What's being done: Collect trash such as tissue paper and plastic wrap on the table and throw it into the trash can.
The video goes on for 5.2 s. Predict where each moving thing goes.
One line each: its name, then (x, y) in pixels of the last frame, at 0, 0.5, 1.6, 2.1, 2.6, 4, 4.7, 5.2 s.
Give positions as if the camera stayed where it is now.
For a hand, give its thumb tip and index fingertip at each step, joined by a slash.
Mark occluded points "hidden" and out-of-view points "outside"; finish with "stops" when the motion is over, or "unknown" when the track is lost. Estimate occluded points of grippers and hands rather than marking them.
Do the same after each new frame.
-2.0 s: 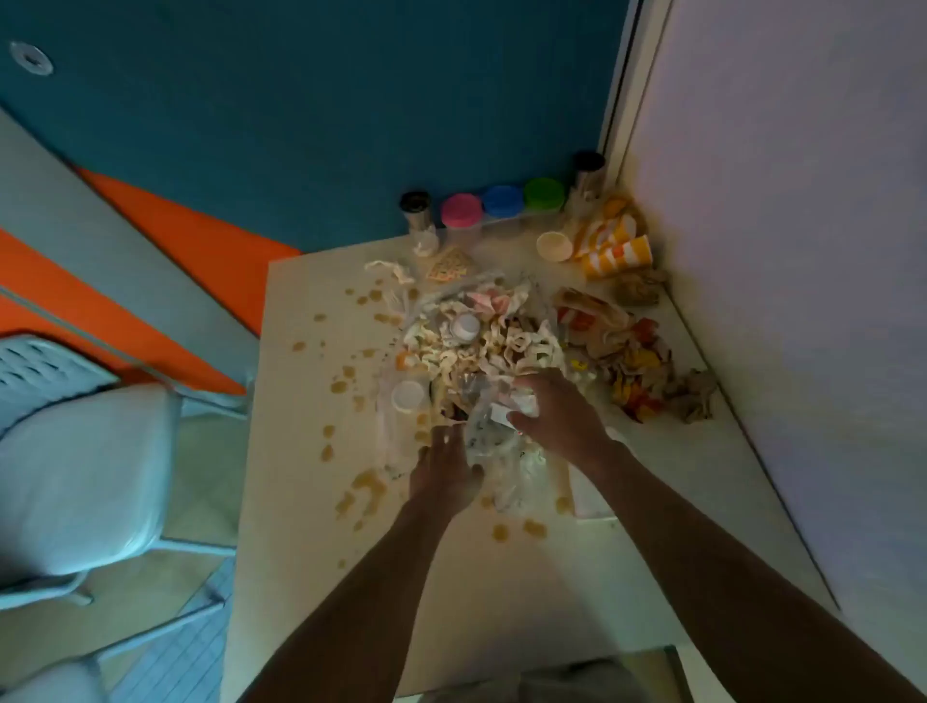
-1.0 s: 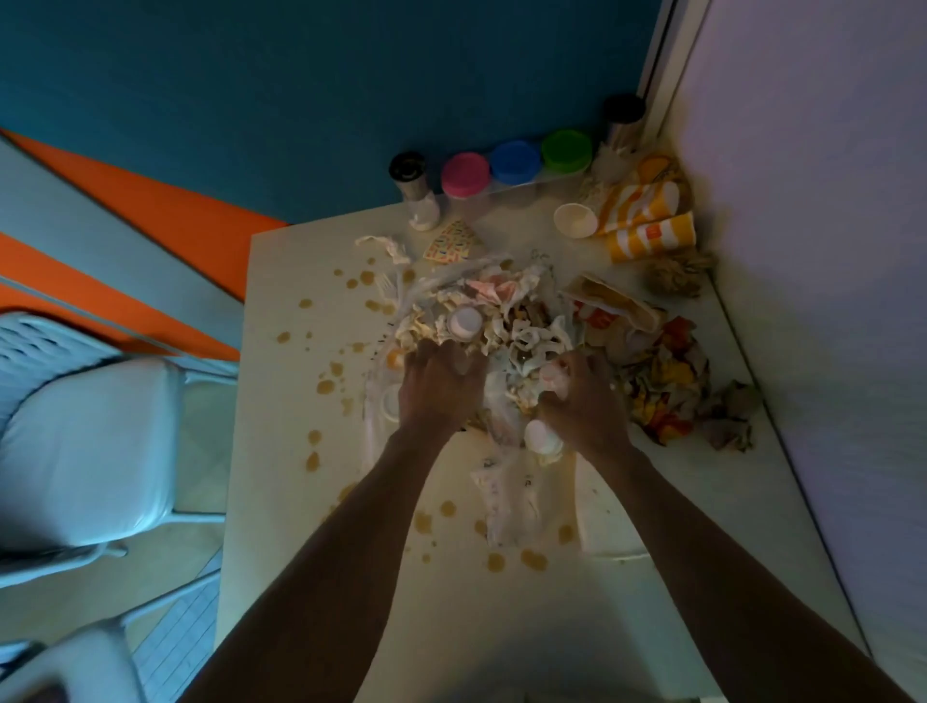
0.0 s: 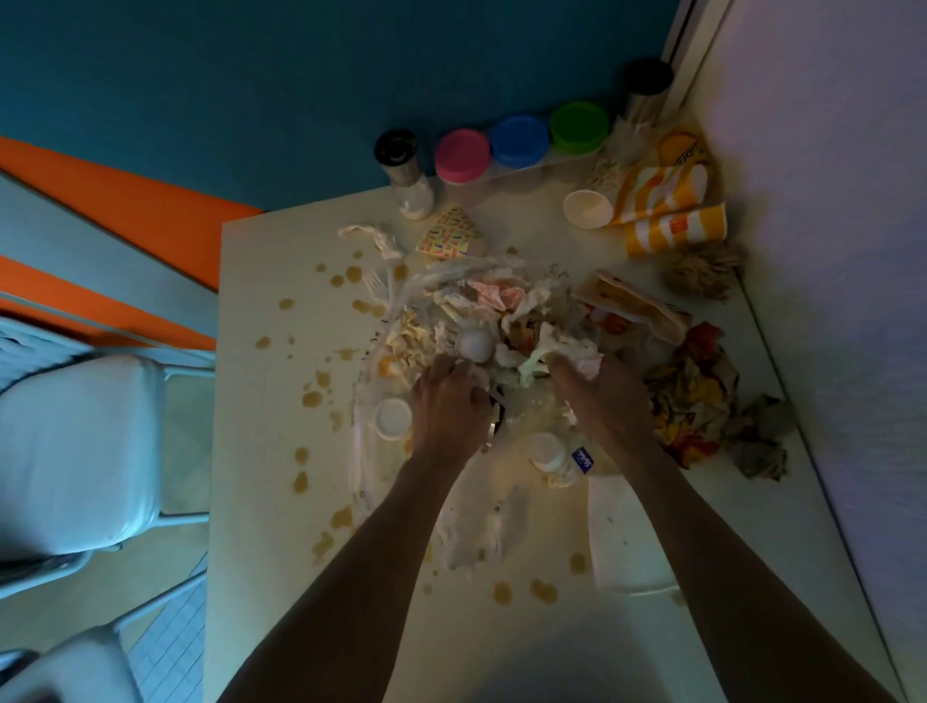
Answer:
clear plastic wrap: (485, 486) (488, 479) (491, 439) (485, 434) (506, 560) (505, 517) (514, 482) (515, 463)
bunch of crumpled white tissues: (471, 345) (453, 329) (450, 319) (414, 327) stops
left hand: (469, 383)/(474, 381) (508, 367)/(502, 332) (526, 300)/(520, 295) (487, 347)/(464, 333) (506, 531)/(485, 487) (464, 455)/(456, 452) (505, 473)/(485, 438) (452, 470)/(488, 430)
right hand: (545, 356)/(567, 368) (549, 345)/(552, 300) (546, 316)/(567, 310) (565, 338)/(570, 334) (585, 352)/(607, 362) (587, 350)/(598, 338) (560, 351)/(594, 326) (599, 364)/(611, 347)

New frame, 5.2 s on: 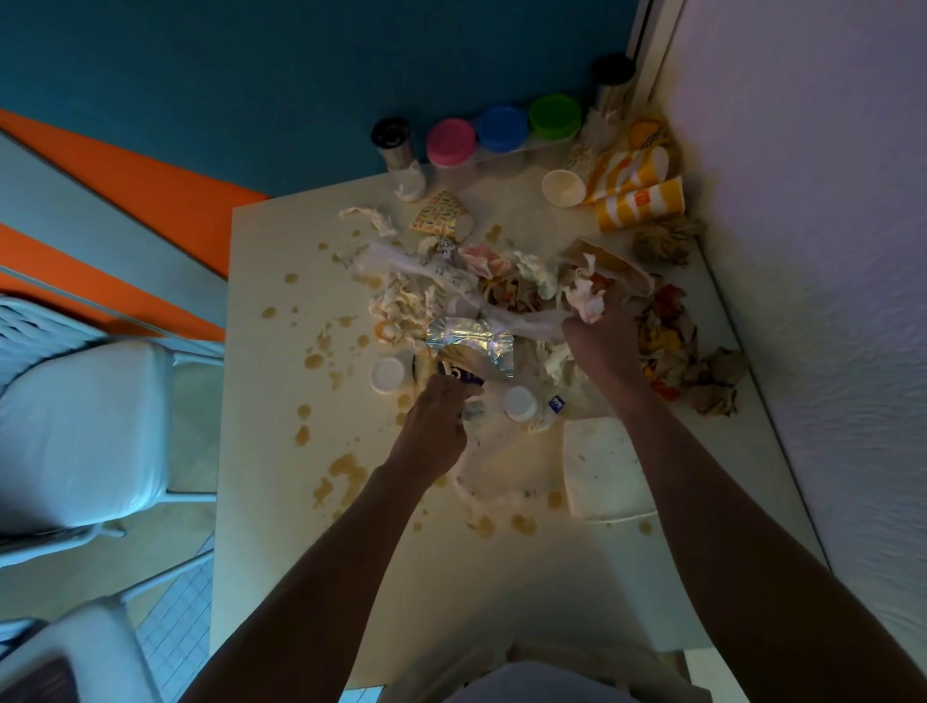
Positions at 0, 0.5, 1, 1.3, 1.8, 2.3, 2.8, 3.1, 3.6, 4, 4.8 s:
clear plastic wrap: (500, 413) (492, 395) (491, 348) (488, 341) (482, 341) (523, 374) (531, 422) (497, 449) (388, 471) (307, 476) (383, 384)
left hand: (444, 421)/(477, 387) (442, 416)/(454, 387) (500, 398)/(482, 358) (518, 474)/(508, 419) (454, 406)/(470, 401) (519, 351)/(520, 336) (516, 305)/(521, 298) (483, 318)/(492, 318) (354, 402)/(348, 405) (304, 444)/(319, 422) (352, 372)/(350, 366)
right hand: (573, 323)/(583, 308) (569, 321)/(588, 295) (501, 346)/(542, 327) (515, 346)/(533, 335) (520, 331)/(536, 340) (549, 301)/(552, 302) (518, 373)/(495, 353) (482, 407)/(464, 391) (373, 440)/(371, 392) (334, 414)/(339, 411) (388, 366)/(407, 350)

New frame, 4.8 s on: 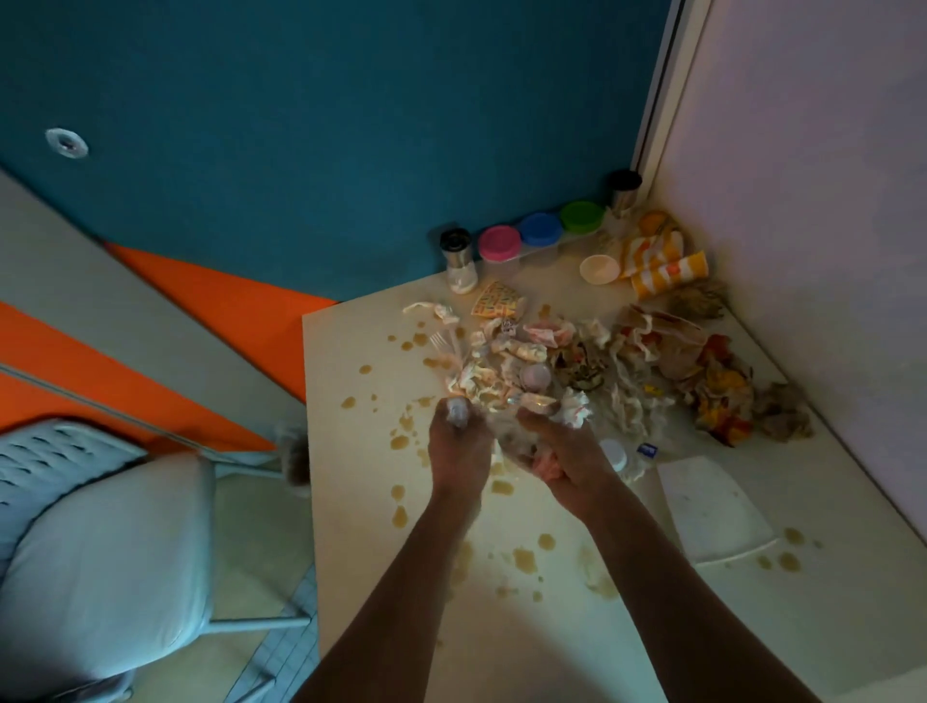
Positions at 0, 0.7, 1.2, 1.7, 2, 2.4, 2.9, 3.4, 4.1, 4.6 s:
clear plastic wrap: (510, 435) (490, 354) (494, 339) (495, 336) (515, 320) (526, 346) (538, 330) (505, 392) (640, 401) (633, 435)
bunch of crumpled white tissues: (495, 371) (498, 370) (498, 355) (493, 360) (507, 357) (513, 365) (498, 379) (495, 410) (562, 396) (595, 409)
twisted white tissue strip: (433, 310) (433, 310) (433, 310) (433, 310) (424, 303) (445, 299) (412, 341) hidden hidden hidden
left hand: (482, 427)/(480, 422) (481, 373)/(469, 355) (470, 346)/(474, 327) (493, 327)/(483, 325) (459, 310)/(447, 300) (447, 304)/(443, 285) (415, 338)/(422, 325) (484, 419)/(472, 402) (500, 415)/(501, 388) (582, 380)/(564, 372)
right hand: (516, 416)/(519, 405) (510, 352)/(506, 335) (511, 331)/(524, 329) (503, 346)/(500, 319) (504, 323)/(510, 312) (507, 354)/(519, 334) (522, 326)/(534, 318) (505, 393)/(504, 369) (597, 384)/(611, 384) (606, 418)/(621, 408)

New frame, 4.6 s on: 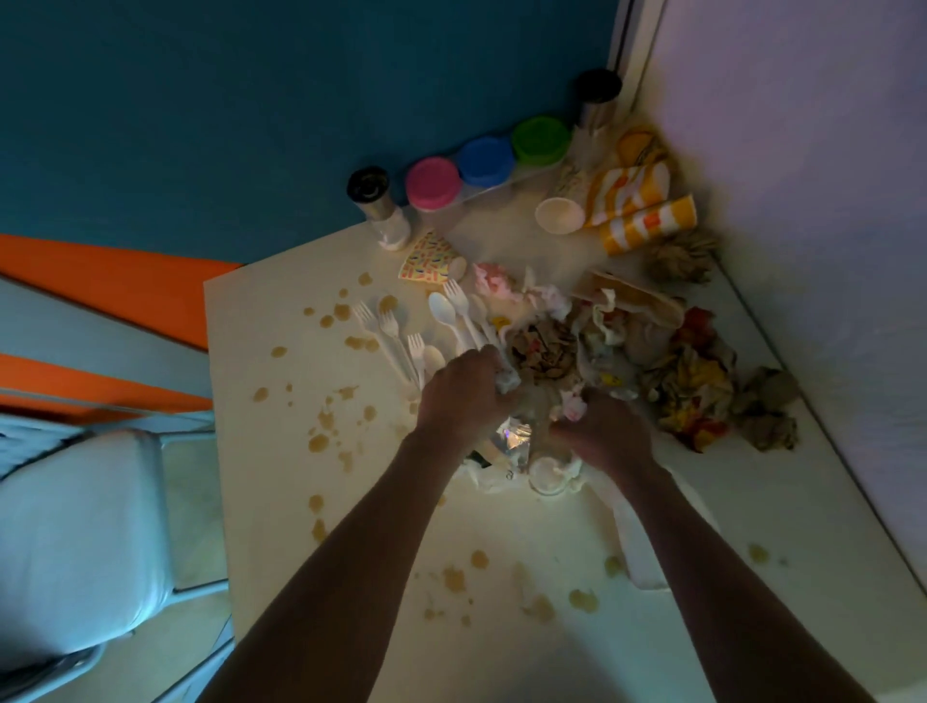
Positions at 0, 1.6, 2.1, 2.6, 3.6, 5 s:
clear plastic wrap: (579, 442) (577, 577) (417, 655) outside (105, 611) (325, 421)
bunch of crumpled white tissues: (536, 413) (501, 489) (418, 562) (258, 636) (64, 541) (323, 410)
left hand: (517, 384)/(498, 371) (417, 413)/(415, 403) (331, 565)/(328, 541) (252, 651)/(244, 611) (23, 552)/(38, 546) (318, 411)/(320, 406)
right hand: (548, 425)/(570, 406) (591, 515)/(568, 503) (428, 555)/(396, 523) (263, 654)/(198, 660) (67, 549)/(89, 545) (310, 407)/(320, 407)

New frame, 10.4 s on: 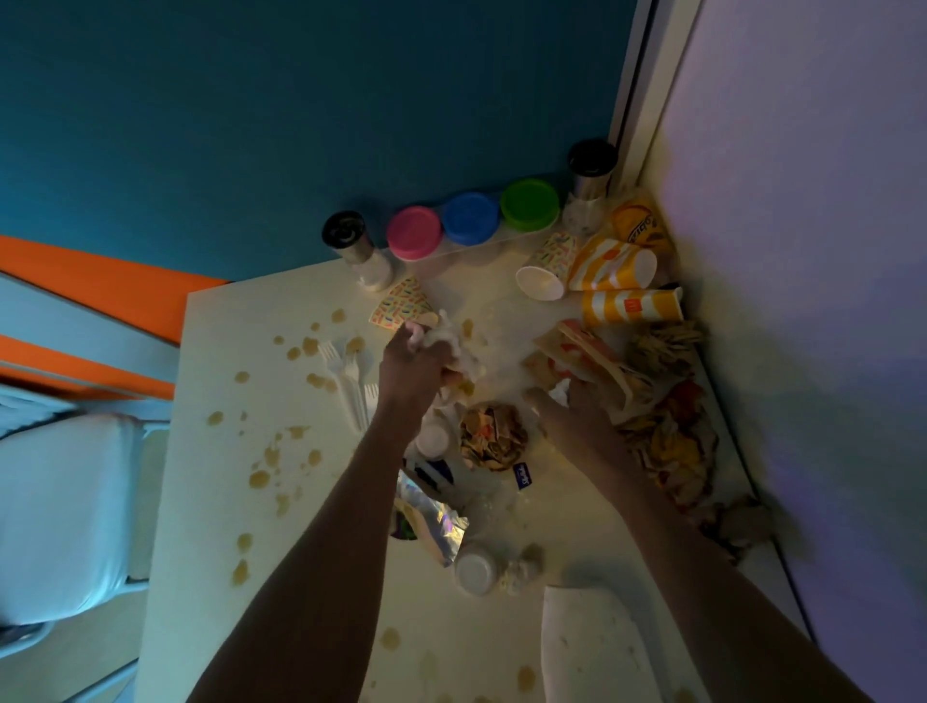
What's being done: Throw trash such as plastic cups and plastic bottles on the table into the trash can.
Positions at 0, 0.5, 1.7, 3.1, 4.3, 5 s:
crumpled pink tissue: (417, 336) (406, 411) (464, 454) (453, 463) (447, 462) (377, 567)
small crumpled white tissue: (449, 352) (424, 425) hidden hidden hidden hidden
small white tissue wad: (517, 575) (517, 575) (517, 575) (534, 525) (555, 582) hidden
left hand: (447, 353)/(445, 347) (411, 375)/(419, 389) (467, 465)/(458, 467) (452, 482)/(451, 485) (465, 474)/(465, 500) (391, 601)/(389, 596)
right hand: (524, 389)/(535, 387) (518, 393)/(498, 382) (518, 502)/(516, 475) (521, 517)/(538, 511) (543, 528)/(539, 575) (458, 598)/(447, 595)

